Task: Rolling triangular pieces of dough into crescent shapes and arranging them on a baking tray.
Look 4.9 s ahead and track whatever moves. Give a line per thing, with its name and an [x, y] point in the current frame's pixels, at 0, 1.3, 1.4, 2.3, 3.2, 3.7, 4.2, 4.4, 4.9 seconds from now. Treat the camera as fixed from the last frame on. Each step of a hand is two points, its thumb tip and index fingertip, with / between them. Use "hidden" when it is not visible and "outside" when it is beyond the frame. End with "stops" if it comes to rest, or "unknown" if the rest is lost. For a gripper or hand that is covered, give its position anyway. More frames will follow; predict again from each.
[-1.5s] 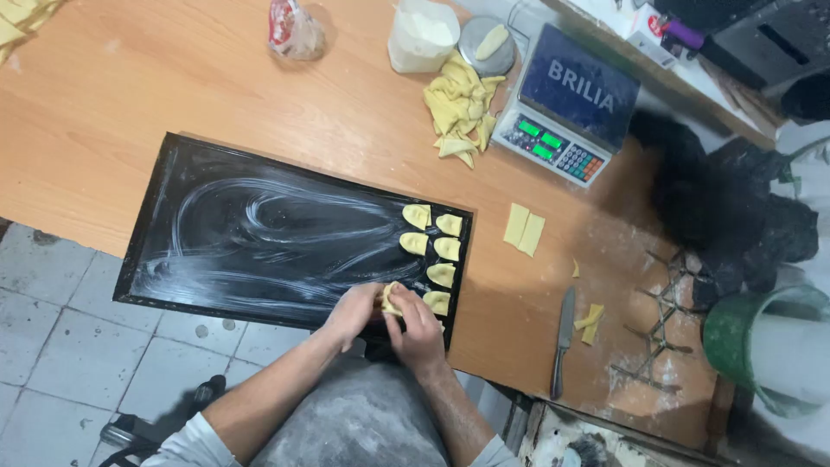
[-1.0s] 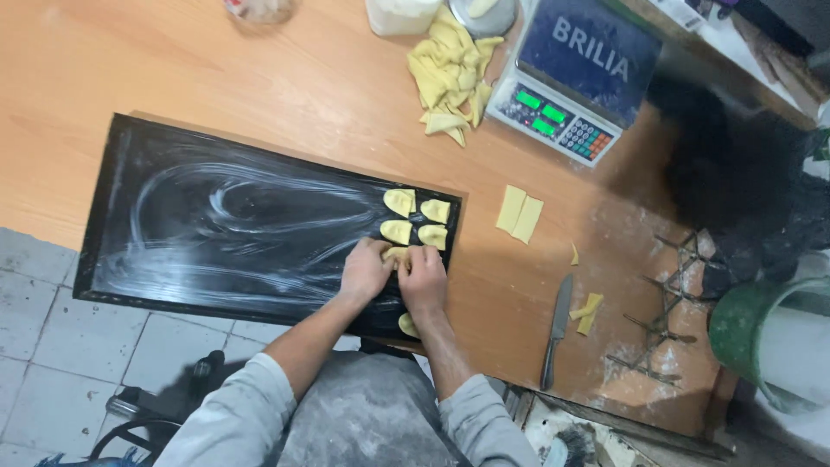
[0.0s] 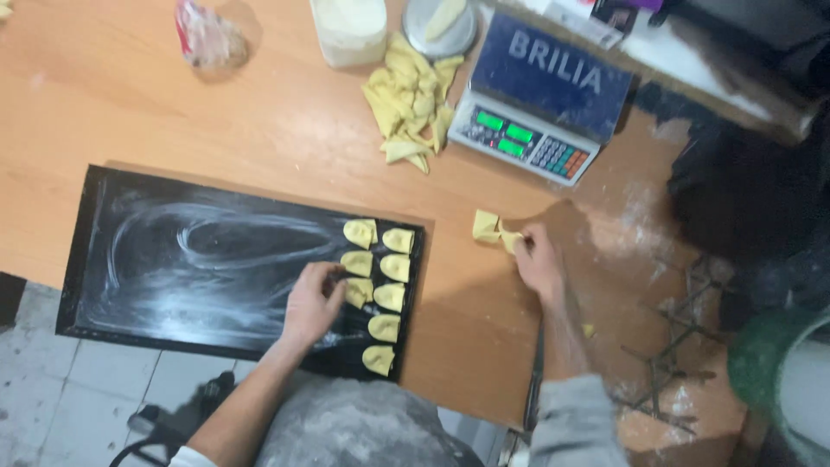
small rectangular dough piece: [511, 240] [344, 349] [352, 326] [347, 312] stops
small rectangular dough piece: [485, 226] [485, 226] [485, 226] [482, 227] [383, 321] [320, 352] [362, 329] [357, 332] [354, 346]
left hand: [344, 284]/[339, 269] [305, 349]/[309, 336] [318, 336]/[330, 318] [325, 296]/[315, 283] [331, 352]/[331, 340] [265, 363]/[280, 376] [316, 349]/[317, 336] [321, 345]/[316, 338] [319, 344]/[316, 331]
right hand: [514, 244]/[519, 238] [315, 373]/[317, 353] [332, 343]/[337, 327] [463, 248]/[474, 233] [355, 348]/[362, 341] [244, 429]/[248, 389] [321, 352]/[338, 344] [320, 352]/[327, 350] [347, 340]/[336, 338]

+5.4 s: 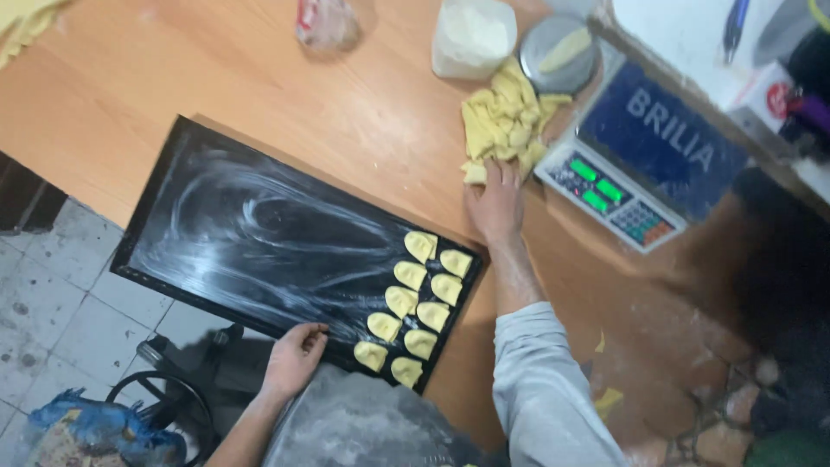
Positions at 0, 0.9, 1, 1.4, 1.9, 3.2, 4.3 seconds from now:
black baking tray: [296, 253] [290, 259] [288, 265] [284, 271] [270, 277] [163, 294] outside
dough scrap strips: [607, 402] [625, 380] [629, 350] [594, 305] [483, 327] hidden hidden
left hand: [324, 338]/[322, 329] [253, 339]/[258, 337] [250, 341]/[256, 339] [246, 354]/[253, 355] [237, 359]/[245, 357] [104, 378]/[104, 379] outside
right hand: [464, 196]/[485, 166] [609, 380]/[635, 381] [627, 357]/[636, 354] [581, 312]/[604, 308] [483, 340]/[499, 330] [353, 354]/[359, 349] outside

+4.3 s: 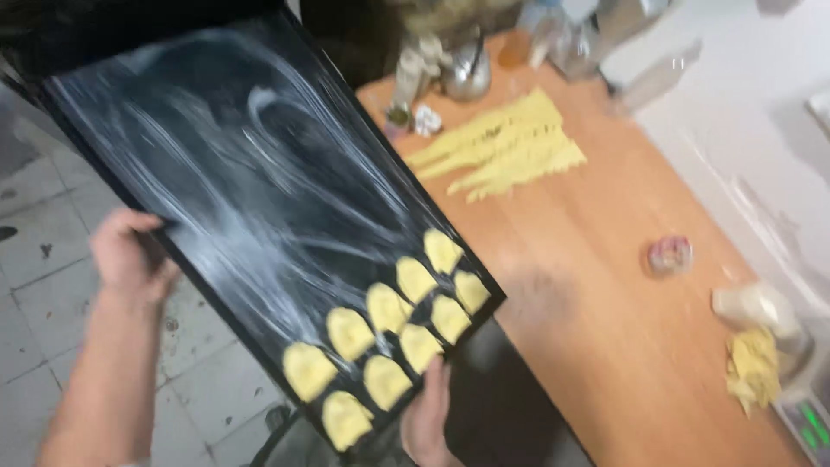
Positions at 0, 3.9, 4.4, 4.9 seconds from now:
left hand: [152, 221]/[167, 198] [517, 250]/[529, 247] [473, 284]/[493, 291] [477, 293]/[494, 298]

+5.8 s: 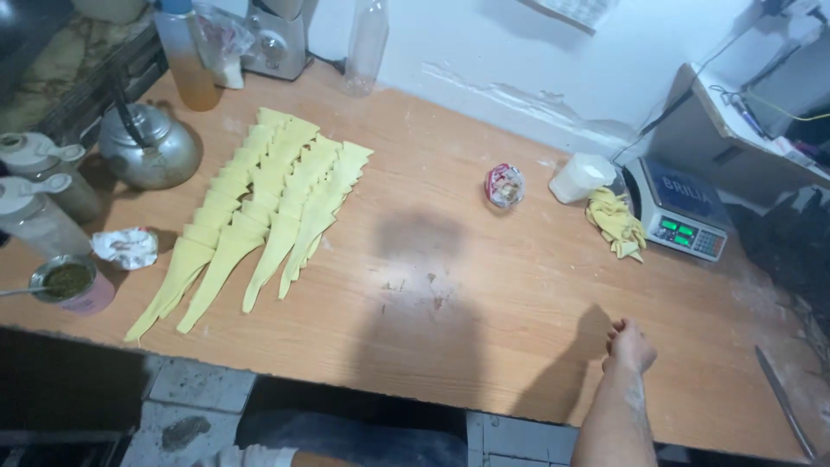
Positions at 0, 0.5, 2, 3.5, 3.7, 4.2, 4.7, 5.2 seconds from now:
dough triangle for a crescent: [305, 240] [305, 240] [276, 353] outside [389, 424] [397, 406] [400, 387] [386, 428]
right hand: [620, 315]/[613, 320] [346, 338]/[385, 301] outside outside [441, 445]/[441, 434] [422, 462]/[420, 451] [383, 435]/[411, 391] outside/[399, 451]

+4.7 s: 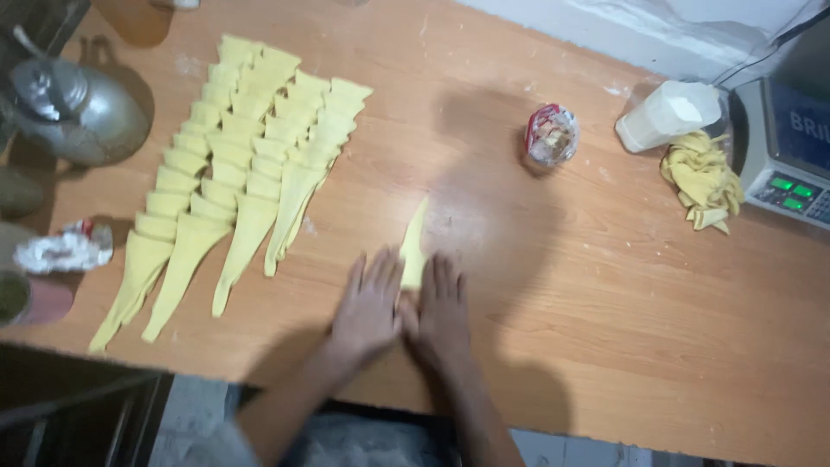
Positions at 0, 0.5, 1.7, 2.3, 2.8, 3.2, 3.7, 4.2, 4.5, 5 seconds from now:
dough triangle for a crescent: [412, 259] [400, 296] [400, 266] [393, 298] [394, 281] [393, 311] [389, 278] [386, 274] [383, 309] [378, 311]
left hand: [406, 295]/[402, 248] [376, 314]/[386, 295] [394, 281]/[387, 233] [374, 333]/[380, 298] [387, 295]/[391, 264] [385, 329]/[383, 286] [384, 298]/[390, 280] [386, 300]/[373, 251] [376, 324]/[382, 302] [414, 346]/[403, 301]
right hand: [402, 294]/[428, 254] [424, 322]/[418, 309] [391, 293]/[411, 253] [395, 331]/[400, 312] [397, 296]/[404, 272] [396, 329]/[398, 297] [399, 305]/[399, 288] [386, 304]/[396, 268] [400, 319]/[396, 305] [412, 272]/[433, 270]

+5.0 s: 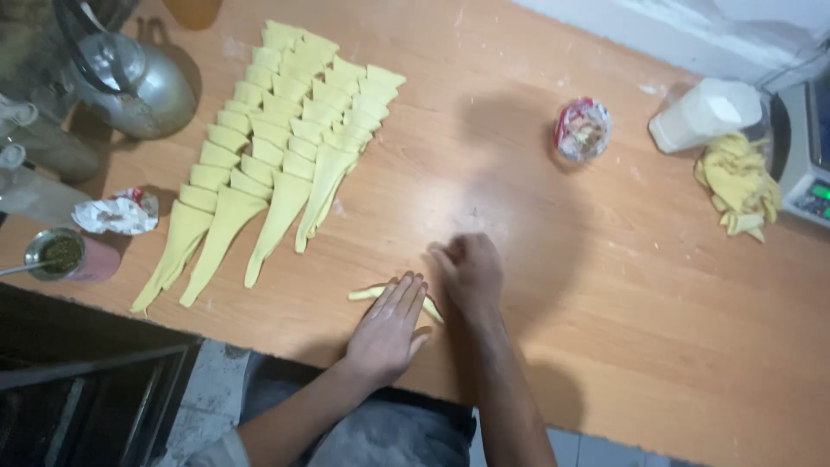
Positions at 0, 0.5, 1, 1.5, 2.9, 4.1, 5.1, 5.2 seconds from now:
dough triangle for a crescent: [396, 294] [465, 232] [615, 219] [651, 234] stops
dough triangle for a crescent: [328, 175] [328, 175] [324, 181] [320, 187] [464, 373] [447, 249] [444, 249] [447, 240]
left hand: [429, 331]/[421, 286] [469, 235]/[461, 205] [393, 189]/[380, 176] [329, 167]/[336, 142] [416, 339]/[420, 332] [430, 304]/[434, 261] [433, 290]/[432, 243] [438, 259]/[431, 212]
right hand: [430, 257]/[451, 257] [482, 336]/[481, 333] [594, 225]/[600, 229] [485, 267]/[494, 252] [518, 372]/[515, 358] [431, 305]/[449, 272] [429, 285]/[455, 251] [435, 256]/[472, 226]

